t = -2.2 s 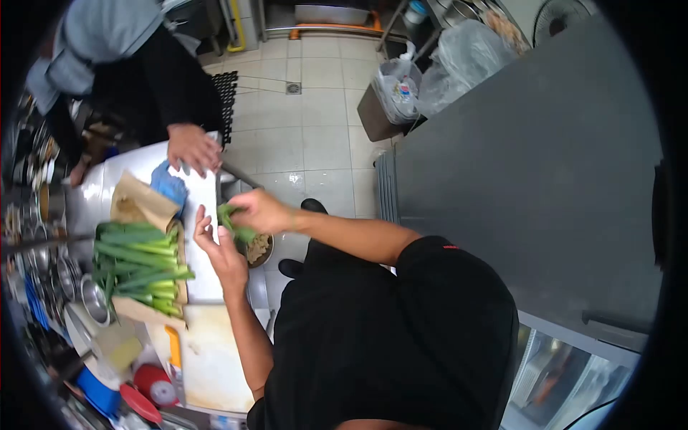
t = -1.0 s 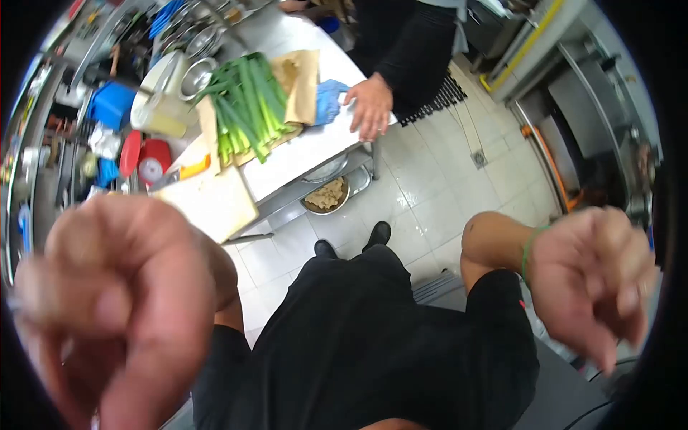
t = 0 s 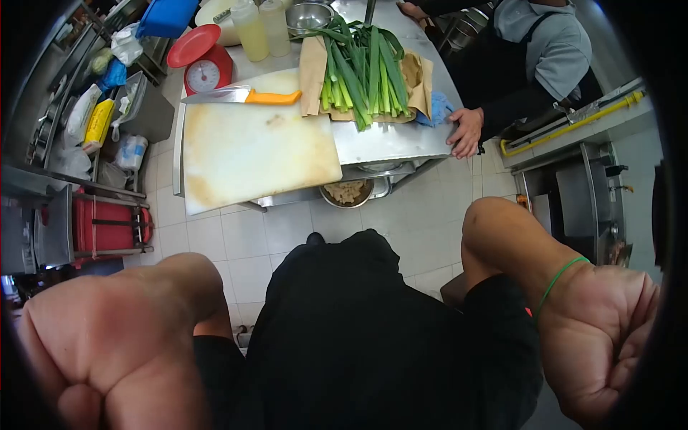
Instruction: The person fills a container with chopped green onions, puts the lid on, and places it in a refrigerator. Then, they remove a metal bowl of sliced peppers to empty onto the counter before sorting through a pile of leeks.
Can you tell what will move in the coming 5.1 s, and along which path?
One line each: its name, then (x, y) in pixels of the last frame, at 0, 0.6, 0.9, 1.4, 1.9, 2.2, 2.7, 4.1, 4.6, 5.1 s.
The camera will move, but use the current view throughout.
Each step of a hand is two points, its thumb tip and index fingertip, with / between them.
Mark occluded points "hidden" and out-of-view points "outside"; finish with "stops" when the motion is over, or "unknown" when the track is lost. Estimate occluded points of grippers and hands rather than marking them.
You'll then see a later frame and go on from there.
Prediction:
two-leaved leek: hidden hidden hidden (359, 91) (359, 28) outside (203, 21) (150, 147) (125, 172) (186, 134)

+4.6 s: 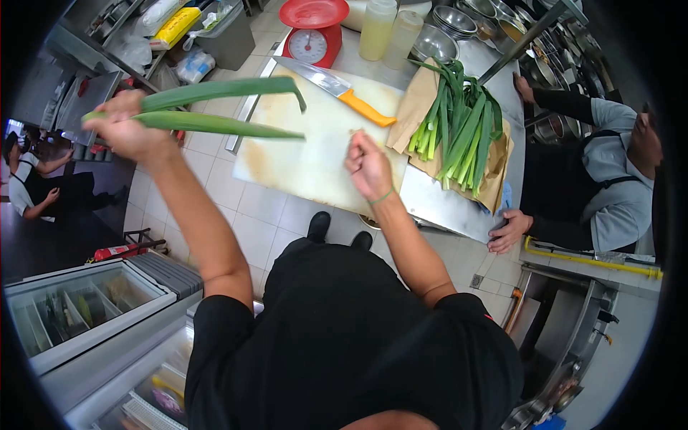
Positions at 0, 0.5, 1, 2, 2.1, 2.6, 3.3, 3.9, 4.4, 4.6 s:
orange-handled knife: (339, 89) (334, 81) (356, 77) stops
brown wrapping paper: (449, 140) (449, 140) (449, 140) (467, 149) stops
two-leaved leek: (188, 110) (272, 109) (317, 103) stops
bunch of long leeks: hidden hidden hidden hidden hidden (458, 124) (512, 87) outside (448, 24) (469, 46)
left hand: (81, 129)/(106, 107) (340, 145)/(338, 128) (363, 133)/(368, 114) (418, 116)/(422, 102) (408, 112)/(415, 95) (425, 132)/(436, 124) (514, 63)/(510, 63) unknown
right hand: (360, 135)/(351, 142) (356, 100)/(360, 92) (396, 90)/(398, 84) (460, 138)/(462, 141) (448, 136)/(455, 144) (441, 155)/(447, 162) (521, 151)/(503, 154) (483, 160)/(474, 158) (518, 153)/(503, 148) (497, 149)/(488, 152)

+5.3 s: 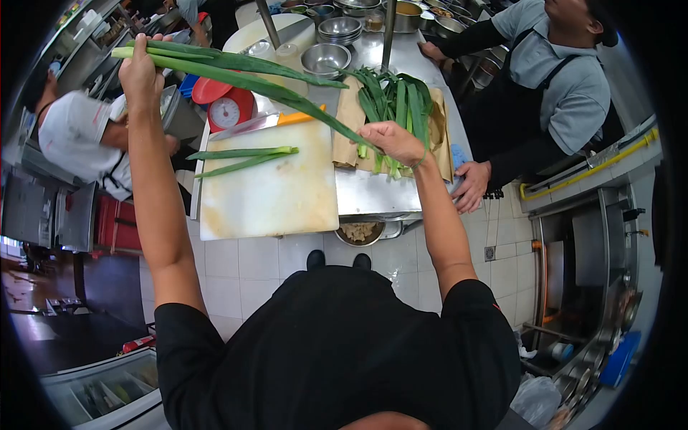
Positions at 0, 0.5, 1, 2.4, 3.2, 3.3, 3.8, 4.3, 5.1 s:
bunch of long leeks: (237, 73) (224, 96) (197, 101) (233, 147) (247, 156) stops
small bunch of leeks: hidden hidden hidden hidden hidden hidden (364, 122) (372, 121) (268, 110)
left hand: (141, 36)/(150, 39) (138, 62)/(145, 64) (113, 88)/(120, 88) (264, 148)/(270, 139) (329, 167)/(325, 134) (344, 159)/(345, 133) (326, 142)/(320, 126) (367, 154)/(381, 134) (224, 72)/(229, 73)
right hand: (359, 132)/(355, 145) (343, 134)/(342, 143) (339, 130)/(329, 139) (368, 154)/(365, 155) (345, 152)/(346, 150) (351, 149)/(352, 149) (362, 149)/(372, 151) (372, 151)/(385, 155) (363, 112)/(357, 128)

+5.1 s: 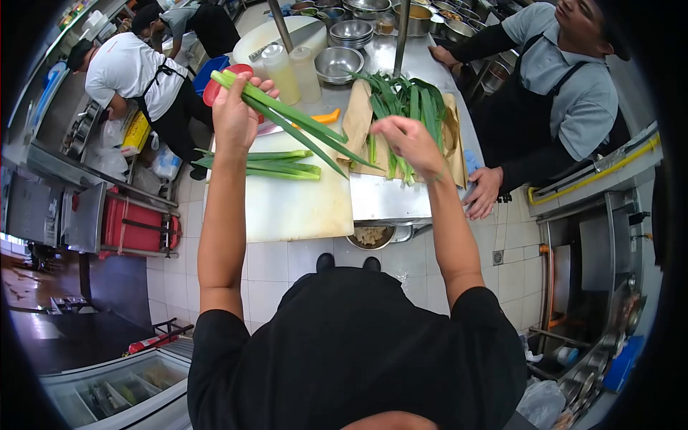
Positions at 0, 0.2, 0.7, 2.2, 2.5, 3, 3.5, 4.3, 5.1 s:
small bunch of leeks: (288, 116) (297, 115) (292, 125) (232, 123) (250, 157) (259, 157) stops
single slender leek: hidden hidden hidden (370, 138) (370, 138) (373, 133) (394, 159) (313, 124) (260, 151)
left hand: (241, 75)/(246, 76) (264, 74)/(271, 76) (248, 96)/(255, 96) (238, 110)/(241, 101) (279, 157)/(287, 147) (299, 167)/(299, 144) (391, 190)/(408, 177) (259, 90)/(270, 87) (246, 127)/(244, 125)
right hand: (382, 120)/(376, 135) (338, 131)/(339, 139) (379, 124)/(370, 130) (394, 145)/(387, 143) (388, 149)/(381, 155) (369, 156)/(381, 159) (397, 190)/(405, 194) (389, 152)/(383, 162) (396, 163)/(388, 163)

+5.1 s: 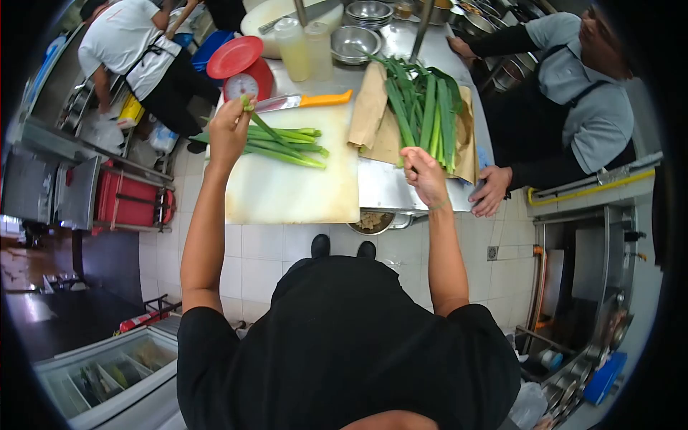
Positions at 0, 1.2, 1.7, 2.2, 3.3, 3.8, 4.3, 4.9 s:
single slender leek: (269, 129) (259, 128) (287, 117) (287, 117) (287, 117) (287, 117) hidden hidden
large bunch of leeks: hidden hidden hidden (382, 105) (397, 111) (344, 40) (290, 61) (305, 78)
left hand: (255, 101)/(253, 99) (298, 150)/(293, 125) (370, 153)/(366, 116) (352, 121)/(357, 121) (380, 145)/(388, 105) outside outside (248, 8)/(254, 14)
right hand: (411, 153)/(402, 152) (312, 158)/(323, 160) (392, 142)/(394, 154) (387, 130)/(391, 141) (407, 140)/(414, 150) (442, 145)/(431, 150) (445, 128)/(436, 136) (338, 157)/(345, 141)

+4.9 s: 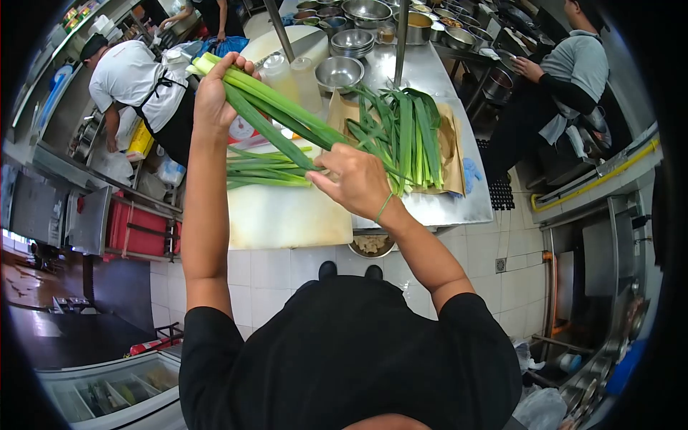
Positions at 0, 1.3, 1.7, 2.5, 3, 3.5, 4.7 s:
large bunch of leeks: (282, 113) (232, 156) (240, 166) (227, 144) (242, 141) (215, 152) (136, 132)
left hand: (231, 55)/(236, 59) (157, 87)/(161, 102) (156, 86)/(157, 102) (146, 99)/(148, 109) (146, 92)/(147, 105) (137, 110)/(141, 122) (156, 96)/(161, 104)
right hand: (316, 180)/(321, 166) (391, 155)/(379, 166) (334, 169)/(329, 180) (382, 158)/(376, 164) (361, 173)/(345, 197) (387, 164)/(384, 172) (383, 145)/(385, 155)

